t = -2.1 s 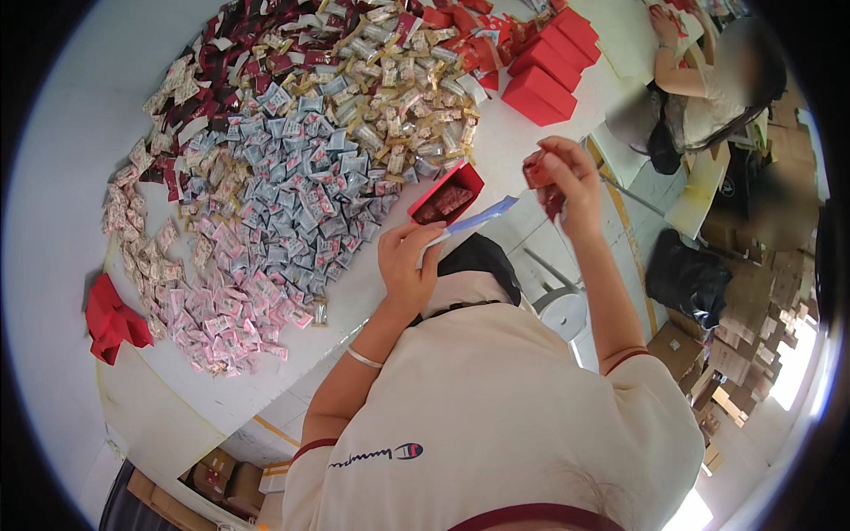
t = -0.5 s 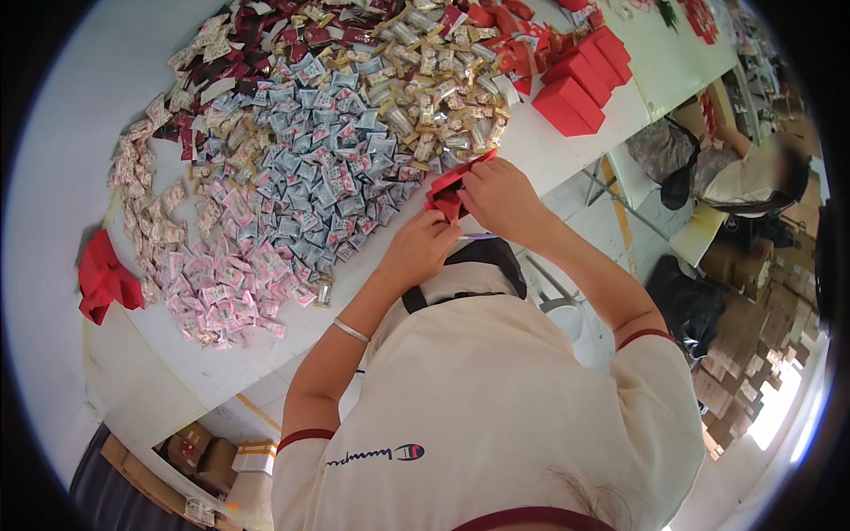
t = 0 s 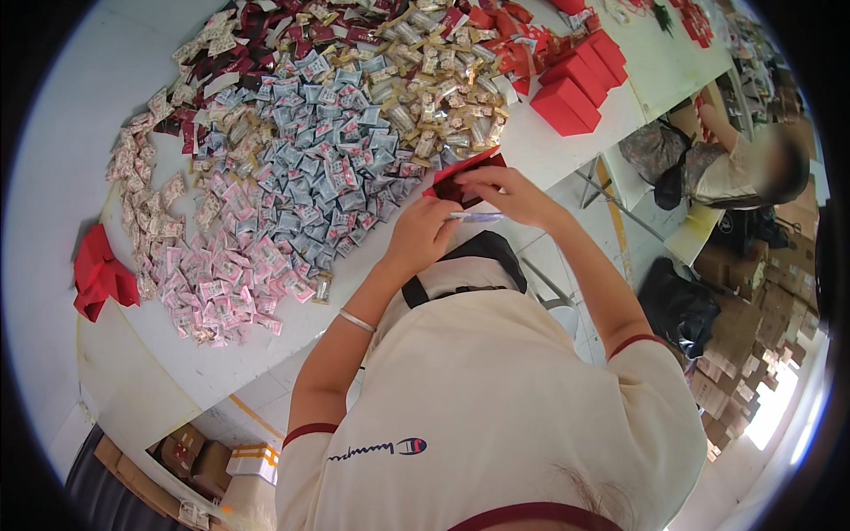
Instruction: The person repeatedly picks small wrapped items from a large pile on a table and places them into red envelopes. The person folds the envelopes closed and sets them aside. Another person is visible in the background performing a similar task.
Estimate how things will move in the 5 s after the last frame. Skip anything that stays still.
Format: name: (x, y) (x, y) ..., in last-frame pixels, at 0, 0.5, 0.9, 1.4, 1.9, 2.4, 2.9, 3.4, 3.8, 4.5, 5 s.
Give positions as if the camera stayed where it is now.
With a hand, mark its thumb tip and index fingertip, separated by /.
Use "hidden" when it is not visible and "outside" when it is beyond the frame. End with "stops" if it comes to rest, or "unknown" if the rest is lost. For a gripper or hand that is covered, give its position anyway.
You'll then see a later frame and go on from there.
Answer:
red paper gift box: (464, 181) (469, 181) (474, 192) (474, 191) (480, 188) (487, 188) (478, 185) (470, 190) (471, 190) (563, 127) (567, 123)
long blue sachet: (475, 216) (456, 206) (458, 199) hidden hidden hidden hidden hidden hidden hidden hidden
left hand: (457, 224)/(456, 211) (457, 213)/(434, 169) (444, 210)/(443, 181) (456, 205)/(453, 181) (453, 207)/(455, 191) (478, 215)/(464, 173) (466, 216)/(471, 177) (464, 223)/(475, 184) (454, 221)/(473, 191) (496, 206)/(498, 179) (559, 139)/(556, 107)
right hand: (474, 198)/(461, 189) (492, 199)/(480, 185) (482, 201)/(481, 198) (506, 183)/(499, 165) (483, 187)/(478, 166) (481, 183)/(476, 161) (505, 197)/(487, 171) (498, 212)/(485, 185) (489, 216)/(480, 186) (558, 159)/(589, 137) (568, 154)/(583, 140)

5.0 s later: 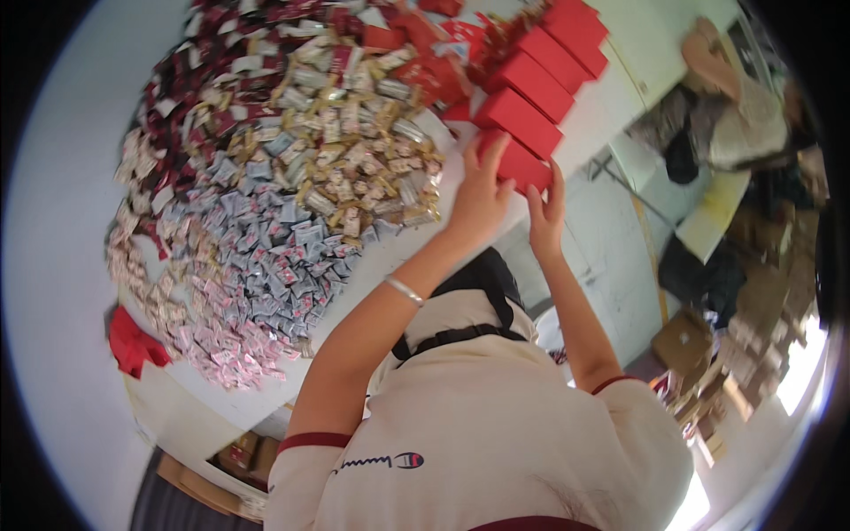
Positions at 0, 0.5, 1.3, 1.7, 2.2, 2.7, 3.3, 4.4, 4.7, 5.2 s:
red paper gift box: (515, 162) (481, 166) stops
red paper gift box: hidden (139, 383) (142, 336) (136, 376) (248, 390) (249, 359) (287, 340) (309, 354) (308, 365) (250, 416)
handful of assorted wrapped candies: hidden hidden hidden hidden (254, 106) (200, 228) (171, 273) (172, 282) (261, 249) (218, 245)
left hand: (510, 180)/(502, 139) (367, 203)/(354, 183) (152, 340)/(157, 330) (147, 378)/(149, 378) (324, 381)/(320, 373) (343, 351)/(328, 335) (356, 327)/(336, 298) (371, 339)/(367, 322) (375, 335)/(369, 322) (338, 363)/(309, 343)
right hand: (530, 187)/(551, 161) (569, 152)/(568, 138) (401, 156)/(395, 141) (231, 157)/(224, 138) (252, 107)/(238, 86) (212, 226)/(204, 222) (176, 274)/(165, 266) (182, 293)/(171, 280) (261, 267)/(256, 246) (227, 250)/(221, 240)

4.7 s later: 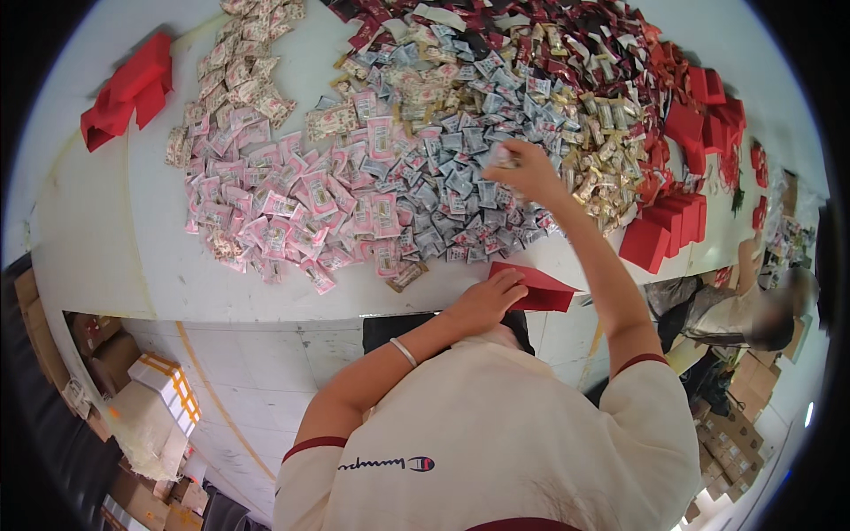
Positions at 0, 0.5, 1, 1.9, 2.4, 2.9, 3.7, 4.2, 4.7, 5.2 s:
red paper gift box: (534, 288) (521, 275) (483, 252) (592, 244) (622, 241) (553, 281) (535, 278) (556, 281) (573, 278) (571, 278)
handful of assorted wrapped candies: (503, 158) (456, 110) (410, 91) (612, 264) (614, 256) hidden hidden hidden hidden hidden
bunch of red wrapped candies: hidden hidden hidden hidden hidden hidden (520, 62) (655, 127) (649, 73) (699, 125)
left hand: (505, 305)/(520, 290) (493, 309)/(494, 271) (472, 301)/(455, 255) (567, 280)/(574, 235) (589, 289)/(593, 243) (519, 300)/(534, 278) (505, 302)/(515, 276) (528, 299)/(534, 283) (552, 295)/(552, 282) (545, 297)/(550, 282)
right hand: (487, 169)/(491, 150) (462, 123)/(460, 109) (425, 105)/(416, 94) (604, 280)/(621, 244) (594, 284)/(622, 244) (632, 214)/(632, 205) (522, 72)/(524, 65) (649, 116)/(646, 119) (640, 69)/(645, 67) (705, 124)/(705, 118)

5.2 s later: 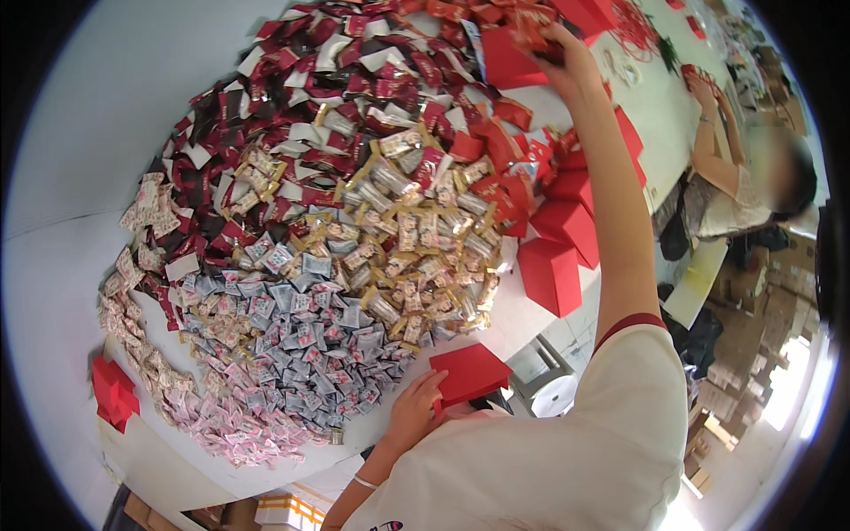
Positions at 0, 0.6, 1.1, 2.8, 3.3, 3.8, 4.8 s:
red paper gift box: (469, 373) (467, 374) (469, 375) (471, 369) (468, 344) (472, 365) (480, 372)
bunch of red wrapped candies: (538, 40) (474, 51) (548, 48) (473, 384) hidden hidden hidden
long blue sachet: (474, 48) (471, 29) (506, 57) (464, 389) (462, 383) hidden hidden
left hand: (445, 411)/(439, 401) (442, 407)/(439, 395) (447, 405)/(439, 393) (445, 385)/(443, 373) (455, 383)/(454, 370) (451, 361)/(440, 329) (476, 394)/(466, 356)
right hand: (543, 33)/(539, 20) (465, 59)/(470, 53) (521, 64)/(512, 57) (488, 384)/(488, 373) (472, 364)/(469, 355) (492, 377)/(486, 369) (482, 359)/(478, 349)

